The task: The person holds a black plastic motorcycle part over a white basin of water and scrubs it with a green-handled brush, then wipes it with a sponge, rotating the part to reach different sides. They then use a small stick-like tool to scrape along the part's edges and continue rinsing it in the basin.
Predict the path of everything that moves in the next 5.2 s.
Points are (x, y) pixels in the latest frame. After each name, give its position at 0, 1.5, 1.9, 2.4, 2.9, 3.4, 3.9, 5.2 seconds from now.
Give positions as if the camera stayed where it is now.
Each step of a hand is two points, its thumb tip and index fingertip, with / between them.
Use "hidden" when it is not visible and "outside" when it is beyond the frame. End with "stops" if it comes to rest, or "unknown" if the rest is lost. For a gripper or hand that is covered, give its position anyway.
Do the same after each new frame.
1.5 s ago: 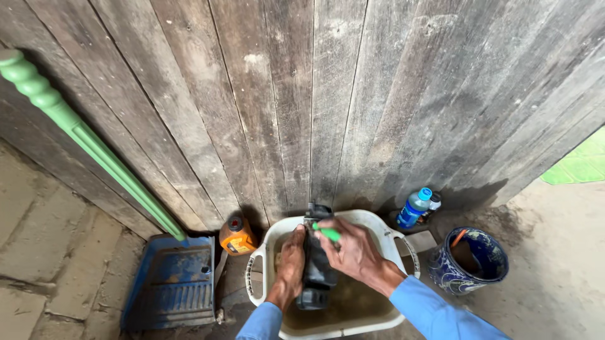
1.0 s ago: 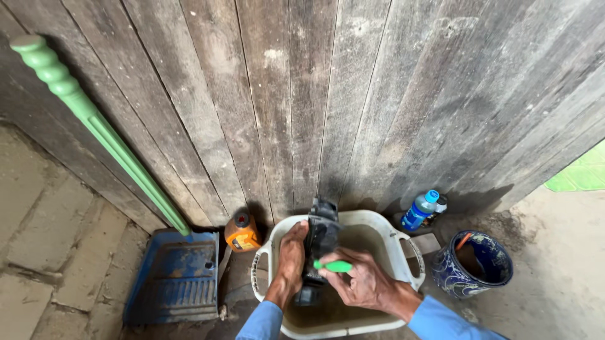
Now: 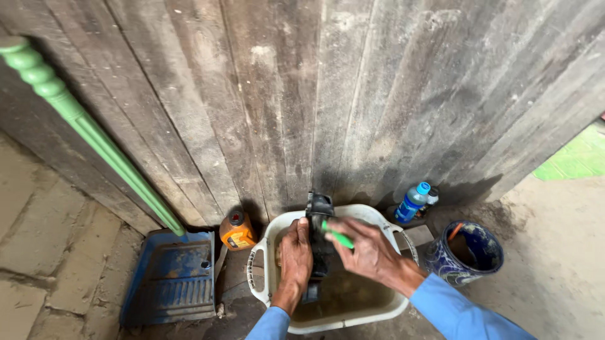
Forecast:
black plastic motorcycle part: (319, 247) (291, 238) (286, 233) (293, 218) (301, 218) (310, 217) (305, 219) (297, 215)
green-handled brush: (335, 234) (356, 232) (365, 224) (380, 204) (340, 253) (372, 208) (323, 277) (331, 282)
left hand: (303, 219)/(309, 222) (260, 216)/(274, 221) (250, 213)/(262, 214) (254, 198)/(269, 201) (266, 200)/(274, 219) (275, 195)/(277, 219) (274, 197)/(279, 219) (255, 200)/(270, 207)
right hand: (330, 236)/(329, 227) (345, 235)/(341, 232) (356, 228)/(352, 225) (374, 207)/(372, 202) (334, 250)/(336, 239) (366, 213)/(364, 204) (321, 282)/(317, 270) (329, 280)/(328, 278)

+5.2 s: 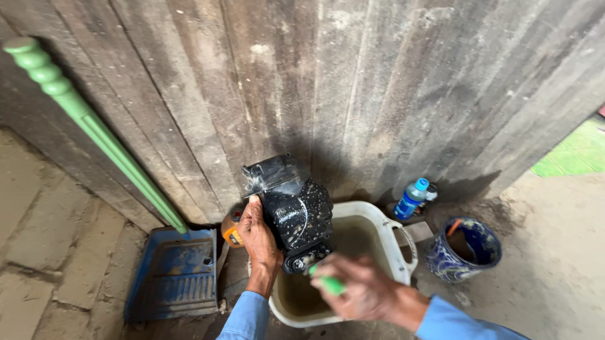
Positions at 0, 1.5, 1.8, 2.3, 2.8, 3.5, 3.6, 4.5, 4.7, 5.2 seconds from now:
black plastic motorcycle part: (293, 214) (314, 230) (315, 233) (313, 237) (331, 236) (322, 242) (325, 240) (311, 241) (302, 233) (302, 232)
green-handled brush: (326, 280) (351, 223) (364, 225) (368, 216) (357, 206) (354, 214) (345, 221) (376, 201) (389, 192) (383, 213)
left hand: (252, 200)/(267, 206) (285, 206)/(293, 225) (285, 211)/(291, 226) (293, 213)/(294, 229) (323, 223)/(316, 230) (313, 223)/(307, 230) (313, 224)/(308, 232) (280, 211)/(294, 212) (271, 207)/(284, 204) (273, 207)/(286, 205)
right hand: (324, 278)/(323, 276) (340, 229)/(340, 217) (362, 219)/(360, 209) (364, 218)/(360, 214) (349, 212)/(352, 209) (348, 224)/(347, 219) (346, 227)/(344, 223) (368, 203)/(366, 200) (378, 194)/(374, 190) (373, 221)/(367, 215)

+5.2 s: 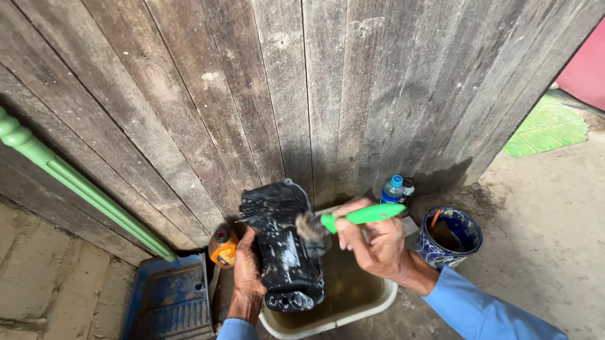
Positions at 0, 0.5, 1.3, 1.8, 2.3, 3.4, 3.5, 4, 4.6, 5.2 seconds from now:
black plastic motorcycle part: (284, 246) (270, 243) (271, 243) (277, 245) (291, 258) (317, 266) (320, 268) (313, 266) (301, 253) (270, 237)
green-handled brush: (351, 218) (341, 209) (325, 244) (331, 244) (346, 219) (353, 195) (363, 193) (372, 186) (358, 209) (345, 252)
left hand: (251, 226)/(264, 222) (241, 233)/(254, 223) (244, 234)/(255, 224) (243, 229)/(258, 219) (257, 235)/(270, 230) (302, 244)/(296, 259) (306, 247)/(296, 261) (294, 241)/(299, 252) (266, 228)/(280, 227) (236, 224)/(251, 217)
right hand: (342, 227)/(336, 222) (337, 212)/(331, 210) (323, 249)/(322, 243) (324, 251)/(324, 246) (339, 220)/(340, 220) (350, 198)/(349, 197) (353, 195)/(354, 194) (363, 189)/(361, 190) (350, 209)/(351, 209) (337, 258)/(341, 257)

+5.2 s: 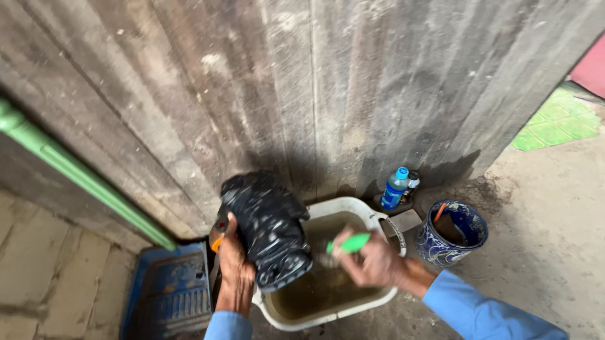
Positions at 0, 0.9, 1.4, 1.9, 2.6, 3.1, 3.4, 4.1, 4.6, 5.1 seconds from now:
black plastic motorcycle part: (268, 229) (287, 239) (295, 232) (271, 229) (267, 223) (300, 213) (329, 244) (315, 234) (319, 247) (319, 251)
green-handled brush: (344, 246) (335, 255) (304, 274) (328, 270) (320, 253) (323, 233) (340, 218) (369, 202) (370, 200) (441, 188)
left hand: (233, 215)/(248, 208) (248, 219)/(260, 213) (261, 213)/(278, 210) (233, 222)/(245, 209) (247, 221)/(249, 216) (285, 222)/(292, 215) (309, 228)/(326, 235) (320, 238)/(315, 238) (327, 253)/(321, 245) (316, 237)/(310, 239)
right hand: (336, 252)/(340, 251) (333, 263)/(333, 258) (306, 270)/(305, 272) (326, 273)/(325, 270) (319, 257)/(321, 252) (316, 242)/(320, 236) (329, 224)/(330, 220) (355, 204)/(353, 202) (362, 202)/(363, 200) (432, 198)/(433, 191)

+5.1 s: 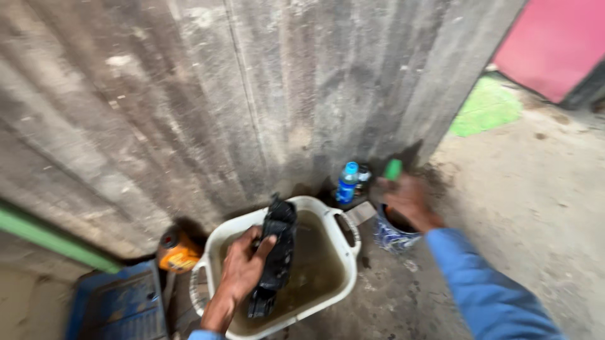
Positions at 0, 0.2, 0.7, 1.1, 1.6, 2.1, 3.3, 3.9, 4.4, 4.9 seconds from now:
black plastic motorcycle part: (275, 255) (271, 245) (232, 251) (230, 244) (210, 252) (236, 246) (233, 242) (222, 245) (235, 257) (231, 250)
green-handled brush: (389, 179) (401, 205) (381, 221) stops
yellow sponge: (211, 275) (211, 275) (211, 275) (211, 275) (221, 276) (229, 256) outside (270, 286) (63, 314) (60, 310)
left hand: (271, 242)/(265, 244) (262, 227)/(265, 227) (221, 233)/(225, 242) (224, 234)/(216, 245) (200, 240)/(203, 244) (228, 235)/(230, 234) (208, 225)/(212, 236) (186, 221)/(194, 238) (218, 233)/(219, 244) (211, 231)/(215, 239)
right hand: (383, 189)/(384, 183) (395, 207)/(404, 204) (316, 243)/(314, 251) (290, 255)/(297, 243) (263, 292)/(262, 269) (282, 241)/(280, 228) (261, 301)/(236, 293) (307, 284)/(297, 273) (247, 280)/(231, 262) (261, 257)/(259, 240)

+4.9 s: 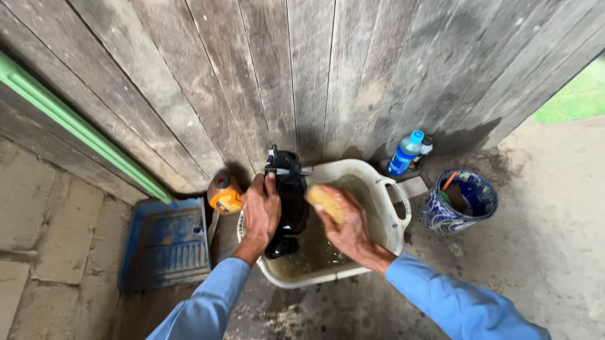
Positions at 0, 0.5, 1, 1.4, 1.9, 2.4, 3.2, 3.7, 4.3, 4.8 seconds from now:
black plastic motorcycle part: (286, 201) (294, 210) (281, 200) (261, 188) (267, 191) (265, 188) (256, 192) (254, 190) (256, 188) (275, 188)
yellow sponge: (325, 202) (309, 192) (311, 192) (295, 227) (293, 238) (277, 248) (328, 217) (303, 234) (302, 236) (325, 199)
left hand: (271, 179)/(271, 187) (278, 175)/(279, 184) (260, 171)/(263, 183) (236, 165)/(238, 180) (239, 164)/(246, 178) (235, 173)/(243, 182) (218, 177)/(226, 181) (216, 182)/(222, 181) (218, 177)/(224, 174) (237, 170)/(252, 167)
right hand: (317, 213)/(318, 196) (311, 196)/(306, 179) (315, 201)/(317, 180) (302, 242)/(292, 219) (296, 245)/(286, 225) (284, 252)/(266, 237) (324, 225)/(325, 208) (307, 241)/(292, 230) (303, 245)/(296, 224) (318, 193)/(316, 187)

